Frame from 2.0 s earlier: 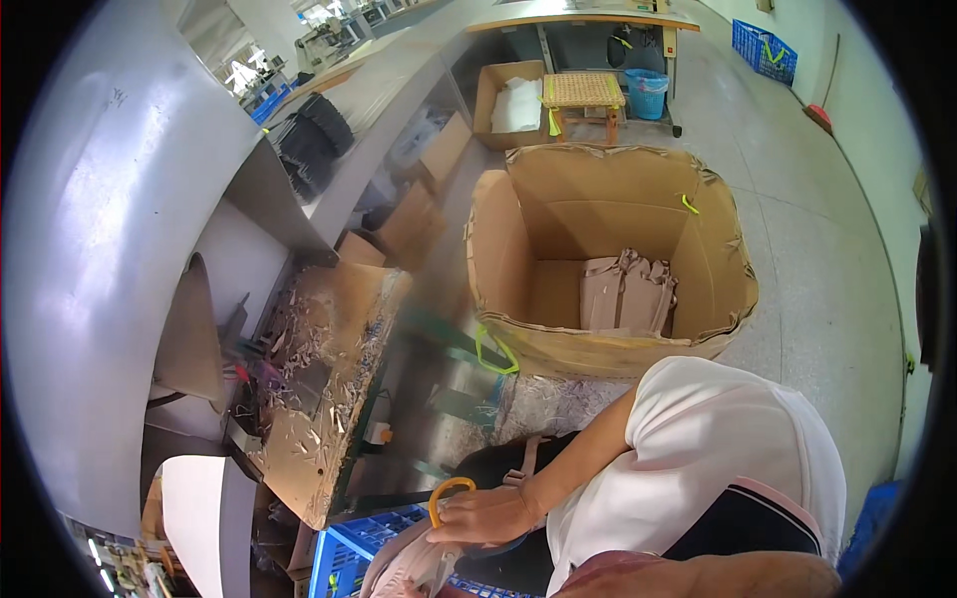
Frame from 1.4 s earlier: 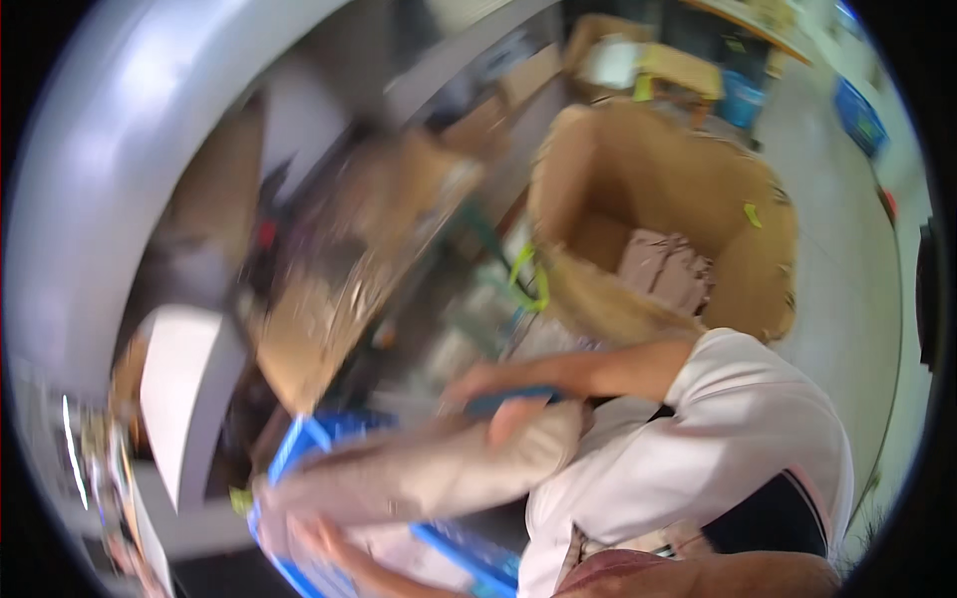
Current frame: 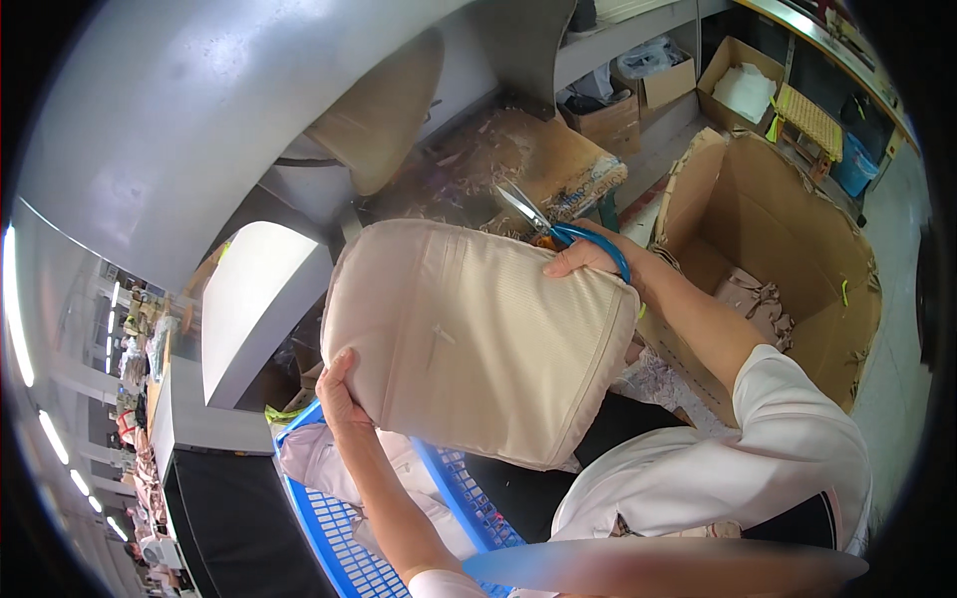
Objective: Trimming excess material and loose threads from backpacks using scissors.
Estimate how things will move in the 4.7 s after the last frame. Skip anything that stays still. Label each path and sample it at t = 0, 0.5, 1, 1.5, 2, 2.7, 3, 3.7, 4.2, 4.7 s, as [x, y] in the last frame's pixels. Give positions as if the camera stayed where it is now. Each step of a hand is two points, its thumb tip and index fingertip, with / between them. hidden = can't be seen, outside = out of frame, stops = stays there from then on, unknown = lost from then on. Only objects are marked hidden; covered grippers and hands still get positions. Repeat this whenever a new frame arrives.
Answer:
blue and yellow handled scissors: [559, 233] [551, 216] [558, 214] [576, 227] [580, 227] [588, 250] [561, 239] [512, 211] [526, 224] [383, 398]
beige-pink backpack panel with zipper and straps: [476, 341] [468, 330] [470, 326] [485, 334] [486, 331] [430, 346] [426, 349] [410, 344] [426, 351] [469, 445]
left hand: [348, 352]/[352, 339] [341, 336]/[345, 326] [344, 330]/[347, 319] [359, 335]/[357, 322] [361, 334]/[357, 321] [308, 394]/[322, 370] [309, 409]/[322, 387] [301, 415]/[312, 394] [332, 433]/[340, 405] [410, 439]/[334, 402]
right hand: [548, 273]/[542, 262] [540, 253]/[531, 243] [543, 248]/[540, 248] [565, 260]/[558, 256] [571, 262]/[561, 256] [563, 285]/[555, 250] [532, 263]/[531, 237] [489, 239]/[487, 227] [500, 256]/[496, 229] [408, 430]/[353, 397]

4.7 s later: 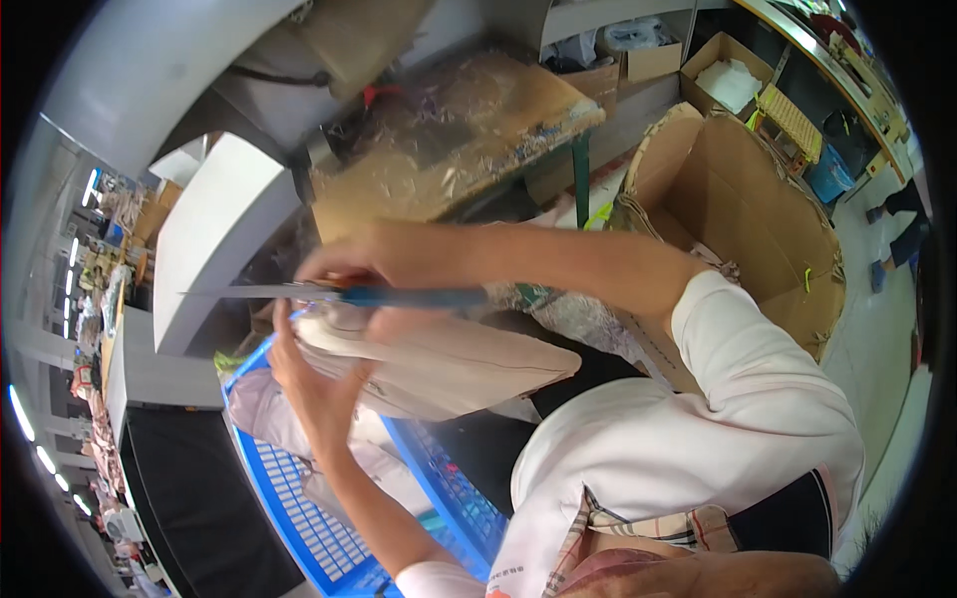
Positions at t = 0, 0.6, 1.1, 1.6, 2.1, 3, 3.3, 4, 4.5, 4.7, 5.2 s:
blue and yellow handled scissors: [344, 295] [547, 226] [556, 308] [570, 254] [576, 163] [560, 112] [536, 101] [533, 98] [537, 98] [535, 97] [543, 97]
beige-pink backpack panel with zipper and straps: [434, 363] [368, 367] [384, 328] [429, 346] [456, 279] [456, 251] [441, 245] [437, 238] stops
left hand: [366, 363]/[287, 317] [288, 438]/[276, 426] [299, 413]/[308, 393] [368, 448]/[364, 417] [440, 405]/[442, 385] [342, 310]/[338, 300] [321, 289]/[318, 283] [318, 271]/[314, 267] [318, 265]/[315, 261] stops
right hand: [370, 332]/[311, 294] [530, 244]/[510, 222] [536, 348]/[527, 304] [551, 280]/[545, 234] [551, 189]/[540, 137] [534, 141]/[527, 105] [517, 132]/[511, 104] [511, 126]/[508, 102] [515, 126]/[510, 102] stops

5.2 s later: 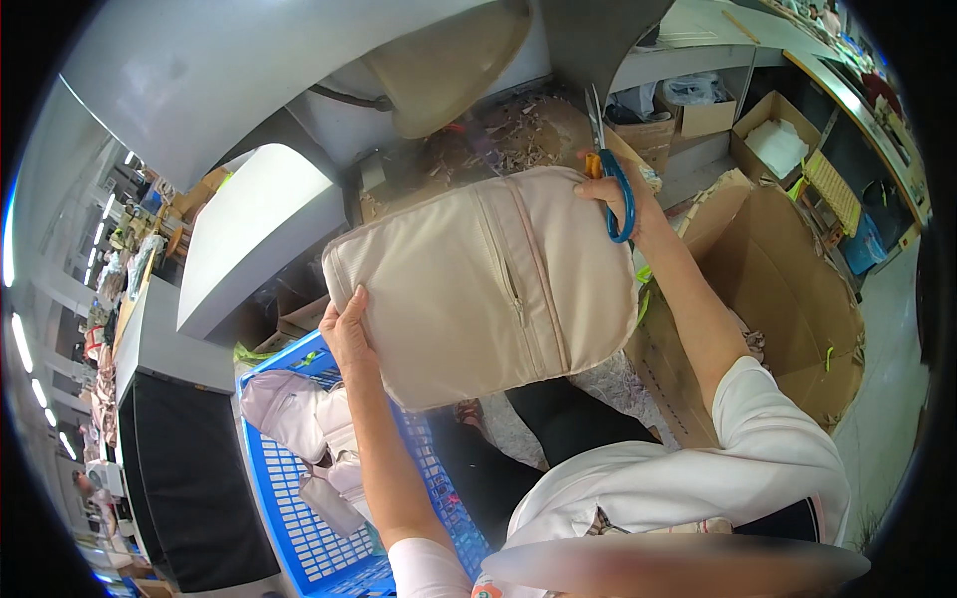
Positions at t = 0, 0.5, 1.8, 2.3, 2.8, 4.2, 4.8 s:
blue and yellow handled scissors: [606, 163] [626, 168] [655, 180] [837, 202] hidden [581, 389] [574, 381]
beige-pink backpack panel with zipper and straps: [481, 287] [491, 287] [513, 289] [628, 290] hidden hidden hidden
left hand: [361, 289]/[357, 284] [373, 281]/[370, 278] [394, 285]/[393, 281] [502, 314]/[500, 296] [457, 419]/[457, 411] [409, 479]/[390, 468] [397, 469]/[397, 467]
right hand: [581, 192]/[578, 162] [599, 195]/[597, 162] [629, 207]/[626, 172] [811, 194]/[802, 151] unknown

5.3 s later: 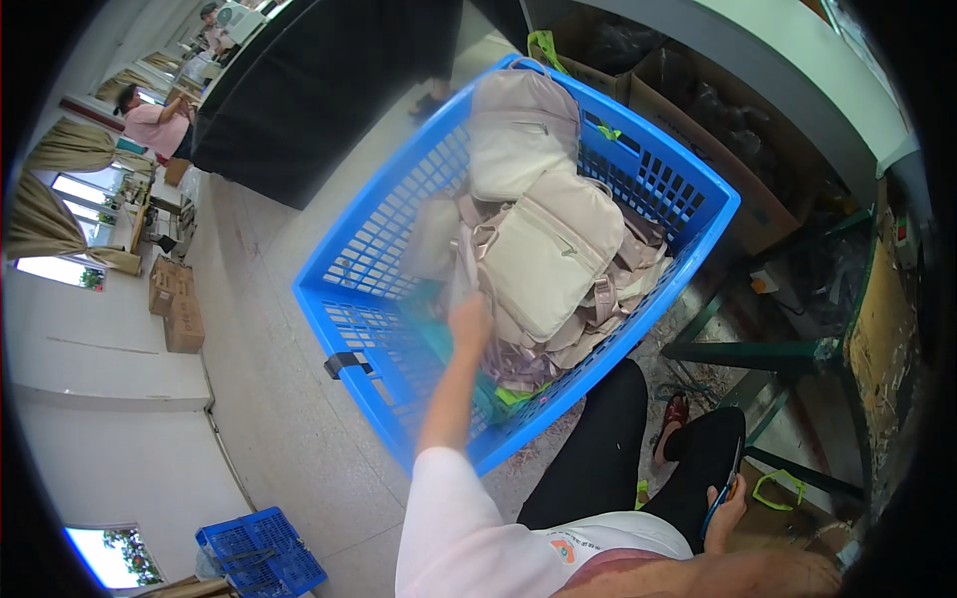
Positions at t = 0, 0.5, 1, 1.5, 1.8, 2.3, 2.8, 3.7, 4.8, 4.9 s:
blue and yellow handled scissors: [724, 493] [716, 483] [692, 585] outside outside [809, 545] [789, 515] [732, 502] [736, 520] [742, 516]
beige-pink backpack panel with zipper and straps: [467, 284] [386, 381] [578, 597] [545, 545] [501, 543] [468, 486] [657, 521] [627, 521] [610, 508] [556, 453]
left hand: [481, 308]/[481, 304] [281, 330]/[274, 317] [351, 535]/[302, 526] [460, 458]/[439, 376] [423, 478]/[415, 421] [315, 574]/[298, 517] [447, 505]/[474, 439] [573, 386]/[579, 375] [474, 339]/[488, 340] [481, 343]/[498, 341]
right hand: [712, 492]/[737, 475] [704, 482]/[729, 461] [649, 586]/[720, 560] [595, 591]/[592, 597] outside [757, 582]/[840, 485] [737, 545]/[767, 506] [702, 522]/[715, 484] [711, 530]/[754, 497] [699, 545]/[753, 490]

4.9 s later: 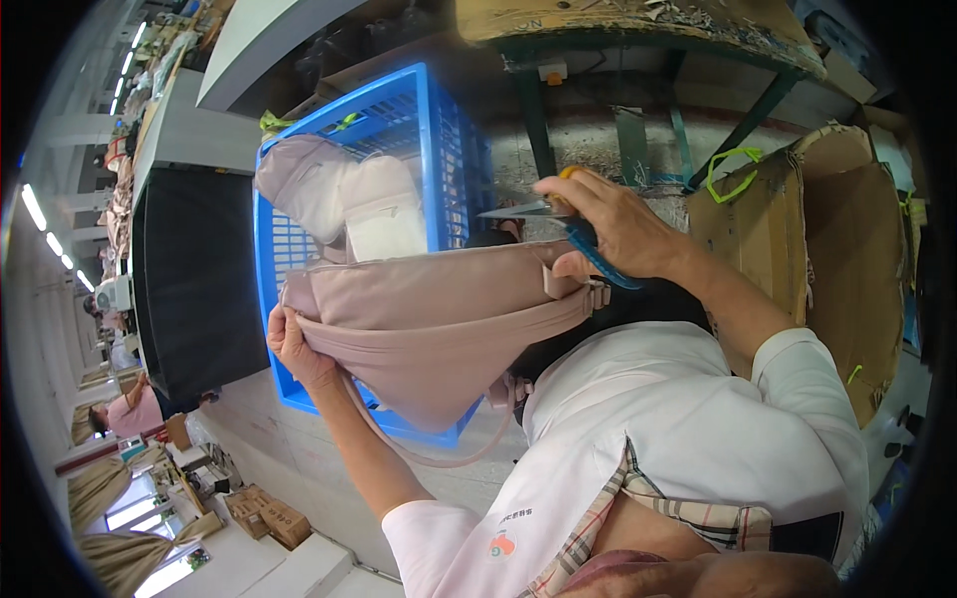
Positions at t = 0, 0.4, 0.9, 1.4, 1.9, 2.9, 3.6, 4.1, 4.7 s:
blue and yellow handled scissors: [568, 220] [493, 254] [488, 264] [469, 271] [463, 277] [483, 260] [515, 279] [515, 292] [523, 301]
beige-pink backpack panel with zipper and straps: [434, 329] [434, 343] [442, 344] [442, 347] [447, 354] [457, 351] [465, 369] [470, 383] [479, 389]
left hand: [285, 308]/[289, 299] [296, 317]/[296, 311] [310, 319]/[315, 312] [315, 324]/[323, 314] [322, 330]/[330, 320] [361, 323]/[361, 315] [380, 340]/[383, 330] [386, 358]/[389, 348] [397, 359]/[400, 349]
right hand: [556, 280]/[548, 194] [503, 308]/[470, 232] [493, 312]/[484, 250] [479, 320]/[465, 252] [472, 324]/[471, 264] [477, 302]/[461, 247] [507, 311]/[500, 284] [511, 316]/[505, 299] [519, 324]/[517, 309]

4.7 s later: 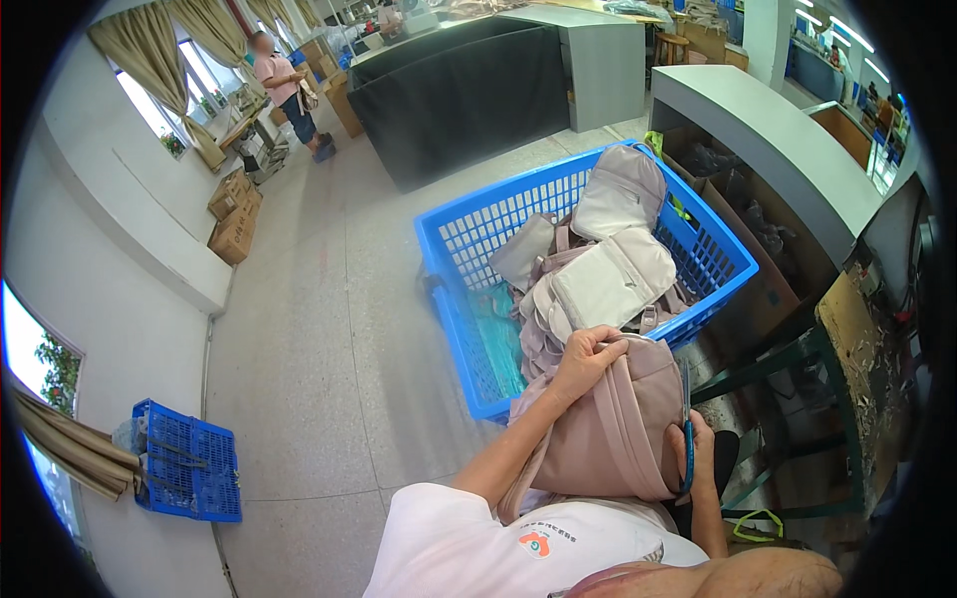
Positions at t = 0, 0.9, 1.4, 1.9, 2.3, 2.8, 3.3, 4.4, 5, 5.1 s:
blue and yellow handled scissors: [688, 423] [683, 427] [681, 426] [683, 430] [686, 432] [692, 407] stops
beige-pink backpack panel with zipper and straps: [606, 423] [609, 420] [605, 423] [609, 421] [621, 426] [632, 428] [628, 424] [627, 426] [634, 429] [635, 428]
left hand: [624, 347]/[628, 345] [626, 348]/[628, 349] [624, 350]/[627, 352] [627, 368]/[623, 355] [611, 369]/[614, 346] [626, 373]/[617, 346] [623, 380]/[613, 349] [624, 384]/[616, 354] [631, 395]/[625, 361] [635, 394]/[624, 361]
right hand: [671, 429]/[676, 422] [665, 429]/[673, 426] [665, 432]/[672, 428] [662, 433]/[670, 425] [661, 450]/[685, 414] [671, 443]/[691, 393] [673, 440]/[696, 392] [674, 424]/[697, 399] [683, 427]/[702, 400] [683, 429]/[702, 404]

